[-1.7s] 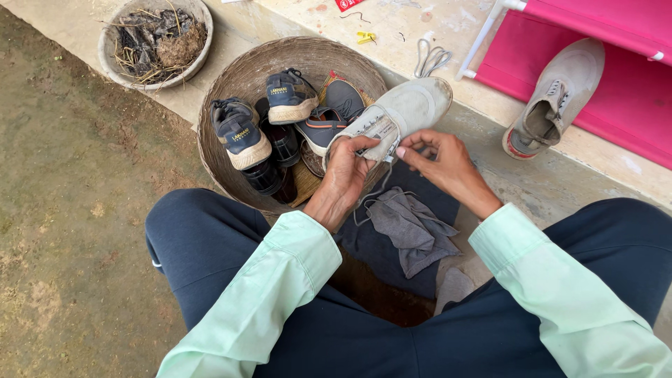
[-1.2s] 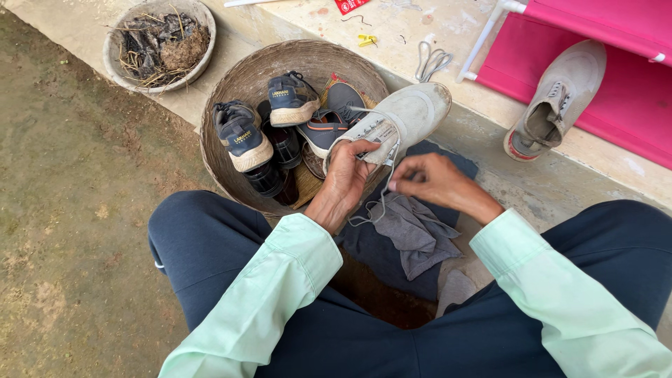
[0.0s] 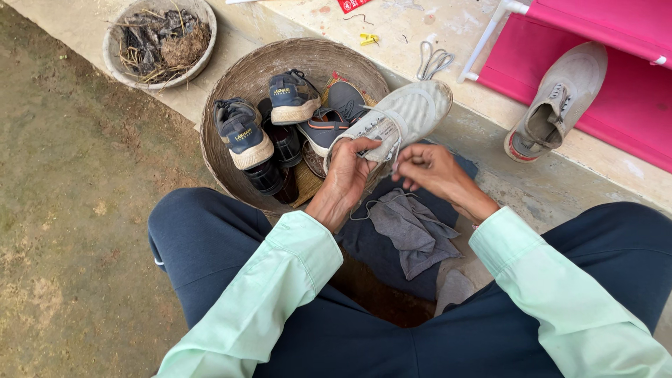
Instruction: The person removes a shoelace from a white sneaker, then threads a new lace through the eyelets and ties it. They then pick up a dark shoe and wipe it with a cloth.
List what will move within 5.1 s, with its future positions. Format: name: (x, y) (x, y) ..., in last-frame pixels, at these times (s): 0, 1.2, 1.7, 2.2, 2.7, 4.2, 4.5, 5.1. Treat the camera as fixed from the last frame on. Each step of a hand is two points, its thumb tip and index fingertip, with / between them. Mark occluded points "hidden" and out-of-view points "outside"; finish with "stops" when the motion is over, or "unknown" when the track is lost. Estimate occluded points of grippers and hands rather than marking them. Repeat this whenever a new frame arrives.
white canvas sneaker: (393, 122) (387, 118) (398, 122) (502, 59) (527, 60) (548, 73) stops
white shoelace: (393, 170) (416, 168) (463, 181) (508, 181) (425, 191) (421, 155) (403, 140) (453, 118)
left hand: (375, 144)/(379, 131) (373, 138)/(377, 125) (387, 130)/(389, 115) (478, 88)/(477, 71) (518, 67)/(518, 60) (401, 110)/(413, 115) (356, 78)/(369, 86) (394, 103)/(401, 111)
right hand: (398, 168)/(395, 172) (419, 175)/(428, 178) (484, 163)/(498, 164) (532, 170)/(550, 170) (539, 169)/(559, 165) (422, 160)/(417, 166) (422, 160)/(415, 168) (485, 112)/(470, 123)

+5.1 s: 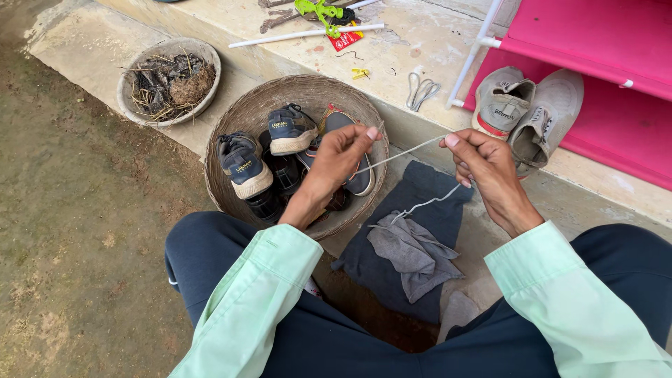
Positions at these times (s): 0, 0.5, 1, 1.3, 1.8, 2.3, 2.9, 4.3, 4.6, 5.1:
white shoelace: (425, 145) (371, 146) (411, 185) (408, 159) (397, 166) (386, 167) (390, 155) (417, 166) (417, 168) (425, 159)
left hand: (371, 132)/(379, 139) (183, 74)/(200, 71) (417, 154)/(415, 156) (374, 148)/(384, 140) (373, 128)/(374, 131) (382, 150)/(385, 151) (347, 128)/(351, 135) (409, 168)/(416, 171) (411, 171)/(417, 171) (406, 170)/(410, 167)
right hand: (452, 139)/(441, 149) (453, 162)/(453, 162) (420, 162)/(417, 166) (432, 169)/(430, 166) (428, 174)/(430, 171) (429, 177)/(427, 173) (489, 153)/(470, 144) (418, 173)/(418, 151) (413, 178)/(412, 160) (472, 133)/(469, 132)

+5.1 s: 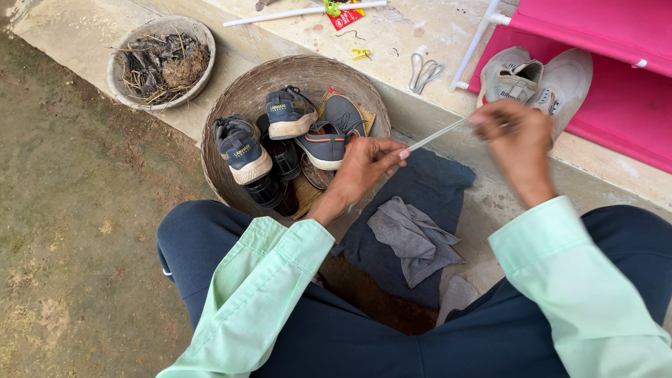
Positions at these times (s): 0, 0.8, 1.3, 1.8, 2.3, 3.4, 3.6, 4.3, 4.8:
white shoelace: (425, 141) (467, 104) (412, 93) (384, 187) (391, 173) (432, 123) (421, 125) (382, 133) (375, 151)
left hand: (406, 153)/(410, 150) (330, 110)/(327, 113) (263, 85)/(287, 80) (371, 123)/(376, 125) (399, 142)/(409, 142) (373, 144)/(378, 143) (361, 135)/(358, 137) (325, 102)/(338, 108) (323, 97)/(337, 108)
right hand: (475, 112)/(472, 111) (666, 100)/(638, 109) (562, 106)/(555, 110) (426, 154)/(425, 147) (410, 150)/(410, 142) (503, 101)/(503, 99) (492, 114)/(491, 107) (436, 157)/(433, 155) (419, 161)/(418, 156)

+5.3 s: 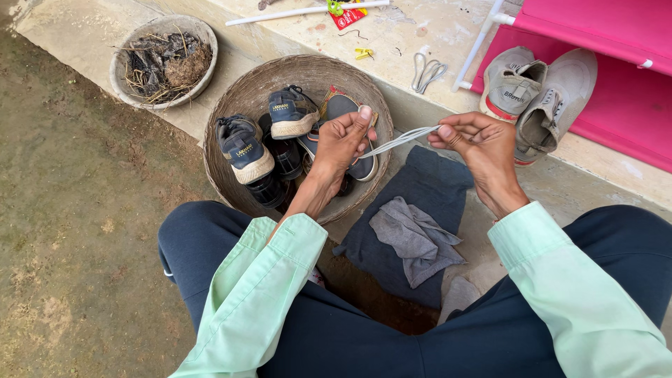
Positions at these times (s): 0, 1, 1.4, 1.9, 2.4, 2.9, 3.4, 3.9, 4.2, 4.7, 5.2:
white shoelace: (397, 141) (373, 163) (368, 150) (387, 148) (383, 151) (375, 180) (389, 177) (392, 173) (395, 172) (397, 169) (388, 179)
left hand: (367, 110)/(373, 128) (350, 109)/(364, 125) (321, 93)/(335, 102) (365, 110)/(374, 121) (351, 109)/(361, 118) (374, 127)/(378, 129) (397, 143)/(402, 148) (397, 147)/(400, 150) (399, 148)/(405, 155) (407, 156)/(410, 163) (400, 156)/(397, 159)
right hand: (442, 129)/(441, 123) (378, 175)/(366, 185) (400, 164)/(391, 162) (429, 143)/(423, 136) (424, 147)/(421, 142) (421, 166)/(401, 163) (418, 160)/(403, 153) (407, 163)/(403, 153) (405, 165)/(403, 154) (405, 167)/(406, 152) (402, 168)/(404, 159)

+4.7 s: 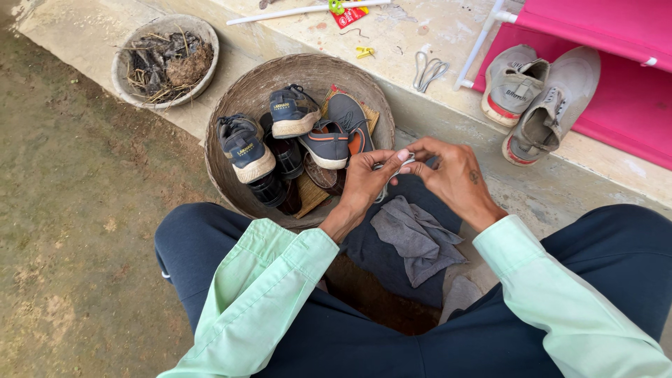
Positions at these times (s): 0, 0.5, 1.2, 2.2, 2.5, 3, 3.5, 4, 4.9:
white shoelace: (397, 168) (387, 178) (389, 156) (369, 162) (369, 158) (371, 174) (371, 179) (367, 165) (369, 174)
left hand: (406, 155)/(409, 162) (400, 155)/(397, 158) (391, 146)/(403, 155) (361, 141)/(374, 142) (358, 141)/(365, 140) (359, 141)/(363, 150) (351, 133)/(364, 143) (347, 126)/(363, 135) (351, 126)/(361, 141)
right hand: (404, 166)/(405, 151) (401, 167)/(404, 158) (407, 147)/(400, 130) (385, 185)/(393, 189) (382, 173)/(393, 202) (376, 187)/(387, 205) (374, 185)/(374, 208) (379, 178)/(372, 190) (375, 182)/(374, 177)

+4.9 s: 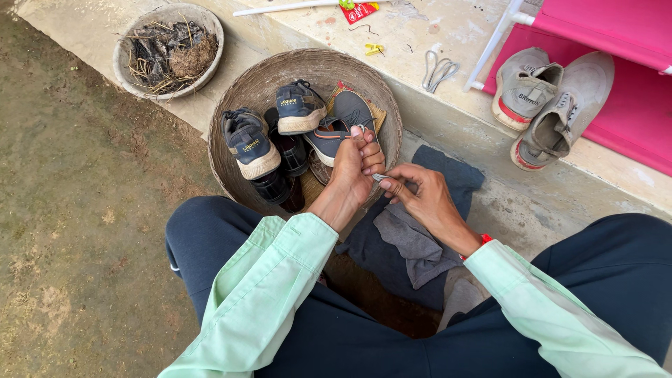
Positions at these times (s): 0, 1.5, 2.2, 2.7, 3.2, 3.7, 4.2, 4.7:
white shoelace: (376, 174) (433, 86) (438, 61) (439, 75) stops
navy sneaker with cream sole: (300, 107) (300, 107) (300, 107) (300, 107) (300, 107) (296, 104) (296, 95) (356, 105)
left hand: (357, 125)/(367, 140) (346, 118)/(361, 118) (312, 104)/(328, 101) (271, 112)/(284, 106) (234, 109)/(243, 103) (234, 102)/(243, 94) (246, 97)/(255, 90) (345, 103)/(326, 94)
right hand: (381, 183)/(380, 177) (420, 38)/(420, 46) (386, 74)/(400, 80) (347, 118)/(357, 117) (307, 101)/(313, 96) (279, 101)/(294, 81) (290, 114)/(301, 92) (356, 161)/(371, 141)

